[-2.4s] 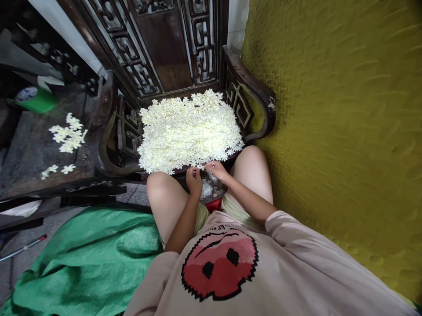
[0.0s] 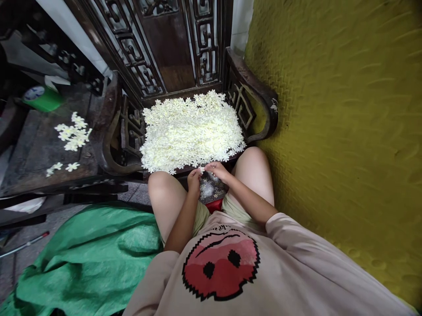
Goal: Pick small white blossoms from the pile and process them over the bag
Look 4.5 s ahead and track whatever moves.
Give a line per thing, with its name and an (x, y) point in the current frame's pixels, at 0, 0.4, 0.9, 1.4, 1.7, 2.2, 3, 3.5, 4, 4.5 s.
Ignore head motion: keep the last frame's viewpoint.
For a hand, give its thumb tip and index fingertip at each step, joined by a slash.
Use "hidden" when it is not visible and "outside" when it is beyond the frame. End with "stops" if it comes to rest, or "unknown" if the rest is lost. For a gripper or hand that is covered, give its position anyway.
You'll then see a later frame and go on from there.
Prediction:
small white blossom: (202, 169) (203, 167) (203, 169) (206, 171) (208, 143) hidden hidden hidden hidden hidden
small white blossom: hidden hidden hidden hidden hidden (225, 164) (203, 169) stops
left hand: (200, 168)/(200, 171) (195, 168)/(196, 170) (201, 171)/(198, 169) (203, 171)/(200, 167) (197, 173)/(195, 170) (217, 176)/(216, 170) (202, 170)/(203, 172) (205, 168)/(206, 170) (203, 167)/(205, 173) (199, 166)/(203, 172)
right hand: (204, 168)/(204, 170) (207, 167)/(207, 169) (202, 167)/(206, 172) (205, 168)/(206, 171) (203, 133)/(205, 138) (220, 151)/(215, 160) (208, 164)/(210, 167) (205, 169)/(205, 169) (204, 170)/(206, 170) (203, 173)/(203, 170)

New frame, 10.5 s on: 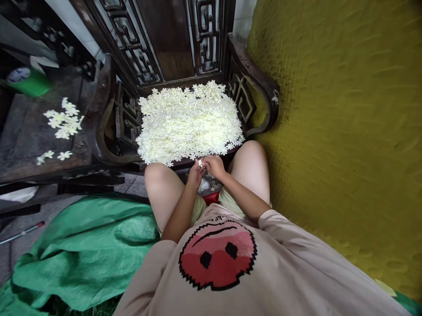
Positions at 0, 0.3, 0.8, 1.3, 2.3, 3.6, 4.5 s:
left hand: (196, 158)/(202, 159) (196, 159)/(202, 160) (202, 160)/(201, 161) (202, 159)/(201, 161) (199, 161)/(200, 162) (201, 160)/(201, 163) (205, 161)/(204, 165)

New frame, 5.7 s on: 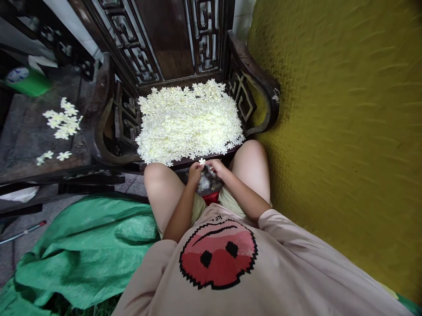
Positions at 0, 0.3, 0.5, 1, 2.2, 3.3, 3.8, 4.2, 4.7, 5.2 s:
left hand: (205, 164)/(201, 169) (206, 167)/(202, 170) (206, 163)/(204, 165) (206, 164)/(205, 164) (203, 163)/(204, 165) (204, 163)/(202, 168) (203, 161)/(199, 168) (202, 160)/(202, 165) (200, 157)/(201, 164) (201, 158)/(202, 160)

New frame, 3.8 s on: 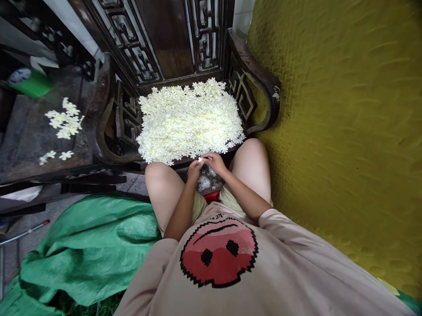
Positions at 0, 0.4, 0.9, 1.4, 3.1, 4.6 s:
small white blossom: (200, 159) (202, 160) (202, 160) (203, 160) (203, 160) (181, 139)
left hand: (203, 161)/(200, 167) (202, 159)/(202, 164) (200, 157)/(201, 163) (201, 157)/(203, 159) unknown

